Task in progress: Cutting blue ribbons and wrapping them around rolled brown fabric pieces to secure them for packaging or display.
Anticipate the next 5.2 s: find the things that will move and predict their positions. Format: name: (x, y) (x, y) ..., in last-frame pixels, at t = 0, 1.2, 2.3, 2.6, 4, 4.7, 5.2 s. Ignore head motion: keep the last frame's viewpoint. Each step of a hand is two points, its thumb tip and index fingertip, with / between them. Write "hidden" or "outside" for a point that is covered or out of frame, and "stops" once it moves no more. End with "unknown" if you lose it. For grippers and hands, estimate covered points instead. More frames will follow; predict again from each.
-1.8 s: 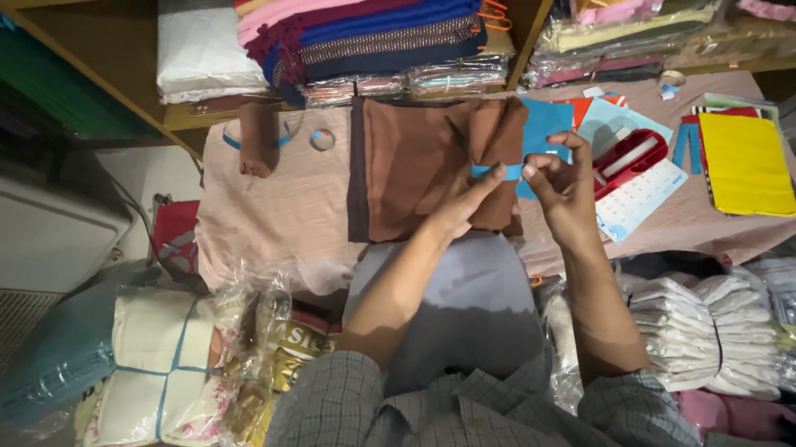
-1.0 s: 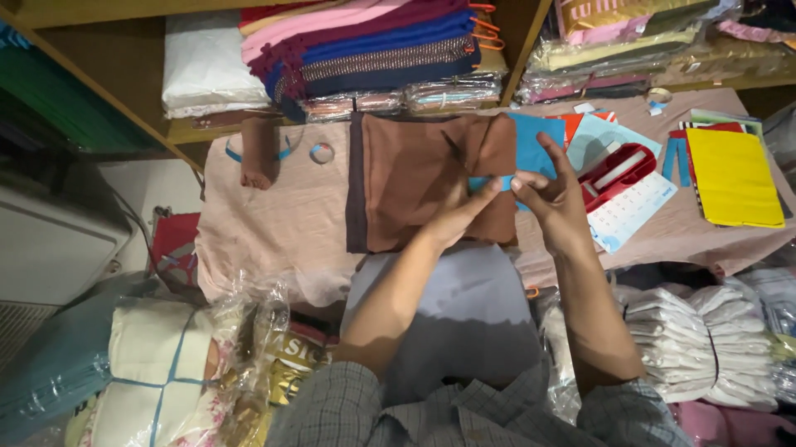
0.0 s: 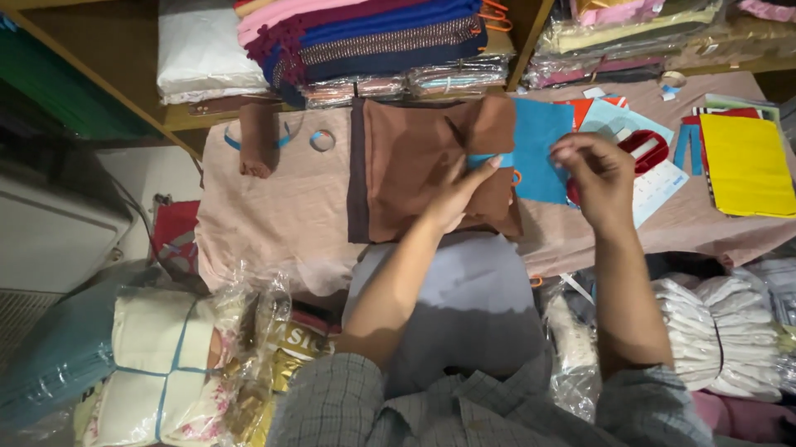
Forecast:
rolled brown fabric: (490, 159) (500, 162) (505, 163) (506, 163) (436, 233) (372, 241) (349, 225)
blue ribbon strip: (488, 160) (497, 167) (501, 173) (501, 171) (433, 233) (382, 245) (363, 234)
left hand: (517, 154)/(502, 150) (505, 167)/(503, 159) (534, 187)/(502, 139) (524, 167)/(504, 138) (389, 228)/(404, 223) (366, 209)/(360, 188) (317, 219)/(302, 192)
right hand: (553, 148)/(555, 147) (529, 171)/(541, 141) (527, 185)/(541, 147) (532, 174)/(550, 144) (500, 185)/(489, 193) (389, 269)/(414, 205) (381, 268)/(376, 214)

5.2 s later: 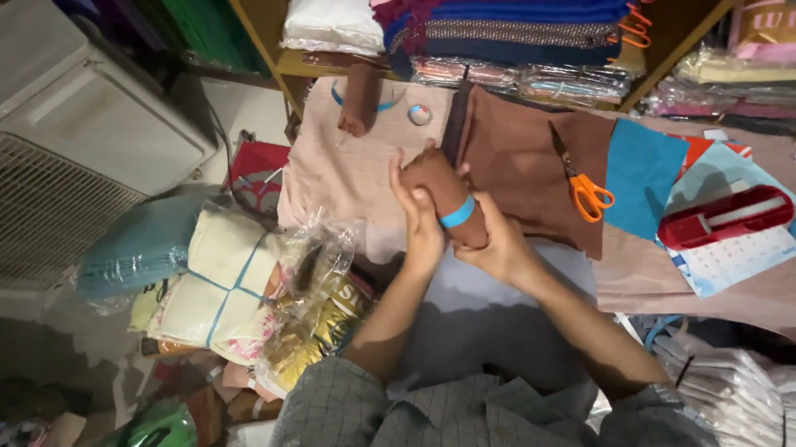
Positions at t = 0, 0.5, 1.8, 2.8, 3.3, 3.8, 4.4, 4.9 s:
rolled brown fabric: (448, 201) (374, 110) (394, 160) stops
rolled brown fabric: (361, 99) (361, 99) (359, 90) (378, 84) (492, 165) (510, 220) (472, 266) (466, 280)
blue ribbon strip: (458, 214) (378, 114) (394, 159) stops
blue ribbon strip: (384, 106) (384, 106) (377, 86) (441, 52) (550, 162) (546, 175) stops
left hand: (422, 188)/(408, 160) (360, 114)/(360, 115) (364, 113)/(343, 106) (382, 106)/(371, 105) (468, 180)/(472, 163) (485, 204)/(494, 224) (451, 266)/(447, 224) (434, 271)/(445, 264)
right hand: (456, 252)/(466, 199) (443, 206)/(455, 153) (376, 88)/(375, 81) (453, 55)/(455, 46) (547, 152)/(548, 138) (537, 232)/(531, 196) (492, 277)/(500, 238) (502, 292)/(492, 289)

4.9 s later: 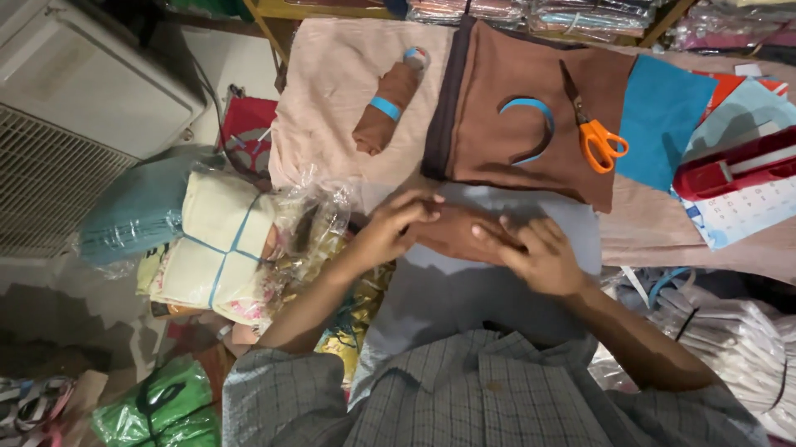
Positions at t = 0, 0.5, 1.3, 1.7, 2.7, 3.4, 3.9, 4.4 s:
rolled brown fabric: (463, 232) (455, 243) (491, 265) (499, 204) (509, 131) (493, 133) (503, 150) (530, 178)
blue ribbon strip: (545, 113) (545, 113) (545, 113) (545, 113) (494, 142) (492, 140) (501, 157) (527, 185)
left hand: (428, 223)/(440, 216) (446, 259)/(426, 238) (456, 278)/(485, 241) (474, 259)/(474, 194) (482, 179)/(472, 130) (491, 172)/(479, 136) (496, 187)/(497, 165) (521, 219)/(535, 197)
right hand: (500, 244)/(490, 242) (478, 265)/(478, 249) (502, 282)/(496, 242) (551, 201)/(545, 164) (491, 155)/(514, 145) (514, 155)/(511, 161) (520, 168)/(523, 169) (525, 166)/(526, 155)

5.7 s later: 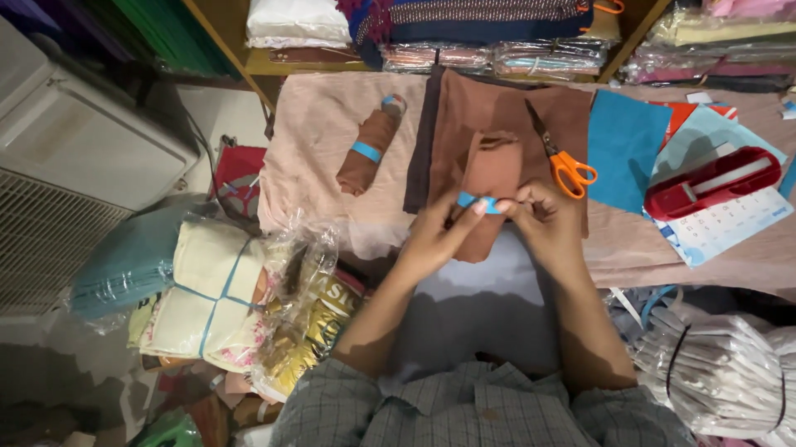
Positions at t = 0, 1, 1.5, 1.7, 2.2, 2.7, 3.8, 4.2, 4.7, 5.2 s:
rolled brown fabric: (485, 196) (456, 223) (446, 231) (444, 230) (454, 216) (525, 198) (571, 170) (577, 171) (586, 167) (576, 168)
blue ribbon strip: (480, 202) (454, 225) (442, 231) (442, 229) (455, 218) (527, 201) (581, 166) (588, 167) (598, 163) (587, 162)
red tape dispenser: (713, 183) (713, 183) (713, 183) (713, 183) (713, 183) (713, 183) (735, 191) (744, 194) (752, 194) (736, 196)
left hand: (485, 209)/(479, 203) (462, 237)/(458, 214) (449, 242)/(442, 223) (448, 237)/(440, 219) (449, 217)/(444, 199) (542, 220)/(527, 182) (617, 162)/(569, 159) (620, 168)/(584, 162) (626, 165)/(592, 164) (621, 163)/(585, 164)
right hand: (495, 199)/(510, 203) (472, 216)/(485, 223) (460, 224)/(476, 233) (460, 224)/(474, 233) (472, 209)/(485, 221) (552, 194)/(560, 211) (699, 209)/(718, 202) (705, 203)/(727, 199) (695, 199)/(710, 202) (696, 210)/(696, 223)

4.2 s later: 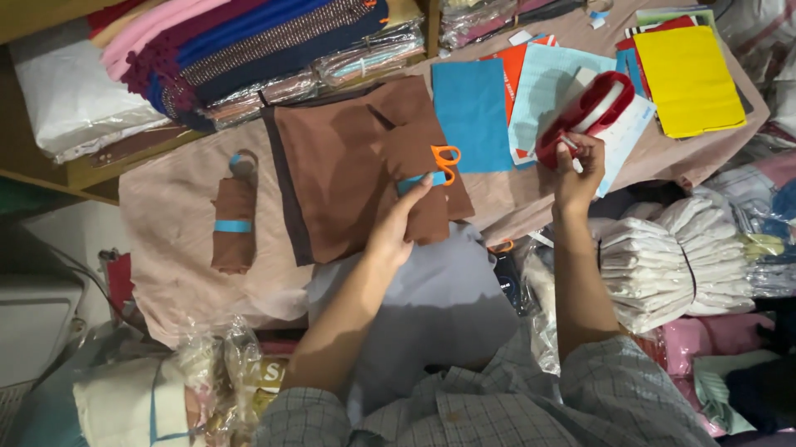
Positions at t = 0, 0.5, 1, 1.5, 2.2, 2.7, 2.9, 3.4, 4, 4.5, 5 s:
rolled brown fabric: (418, 181) (415, 182) (408, 185) (405, 180) (409, 187) (419, 187) (417, 187) (412, 194) (423, 194) (430, 201) (387, 245)
blue ribbon strip: (418, 181) (415, 184) (408, 185) (406, 182) (413, 191) (417, 193) (412, 193) (412, 198) (423, 200) (419, 205) (382, 251)
left hand: (447, 170)/(425, 164) (446, 170)/(424, 173) (442, 170)/(420, 173) (435, 161)/(413, 157) (449, 189)/(423, 171) (446, 201)/(427, 157) (450, 190)/(431, 164) (451, 189)/(438, 169) (455, 209)/(455, 183) (446, 212)/(455, 189) (354, 237)/(364, 223)
right hand: (560, 139)/(574, 129) (552, 136)/(564, 135) (562, 141)/(567, 152) (510, 165)/(498, 177) (447, 187)/(449, 192) (446, 191)/(456, 190) (439, 192)/(447, 193) (443, 200)/(456, 200) (442, 197)/(423, 154) (442, 208)/(436, 164) (424, 246)/(409, 170)

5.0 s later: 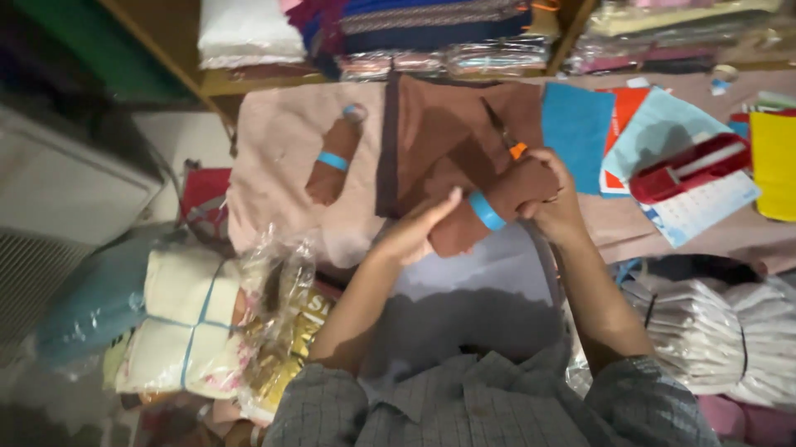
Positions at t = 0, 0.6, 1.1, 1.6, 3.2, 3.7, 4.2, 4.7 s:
rolled brown fabric: (493, 207) (282, 148) (299, 153) (299, 164) stops
blue ribbon strip: (486, 211) (281, 148) (298, 157) stops
orange-handled scissors: (510, 140) (510, 140) (517, 152) (572, 146) (599, 242) stops
brown fabric sheet: (460, 140) (460, 140) (460, 140) (460, 140) hidden (559, 151) (495, 218) (483, 231)
left hand: (471, 188)/(462, 191) (278, 172)/(279, 173) (323, 165)/(282, 156) (409, 215)/(423, 202) (448, 148)/(439, 129) (531, 131)/(505, 87) (456, 192)/(468, 149) (479, 204)/(483, 180)
right hand: (524, 219)/(526, 154) (447, 153)/(451, 126) (516, 171)/(541, 152) (562, 183)/(575, 156) unknown

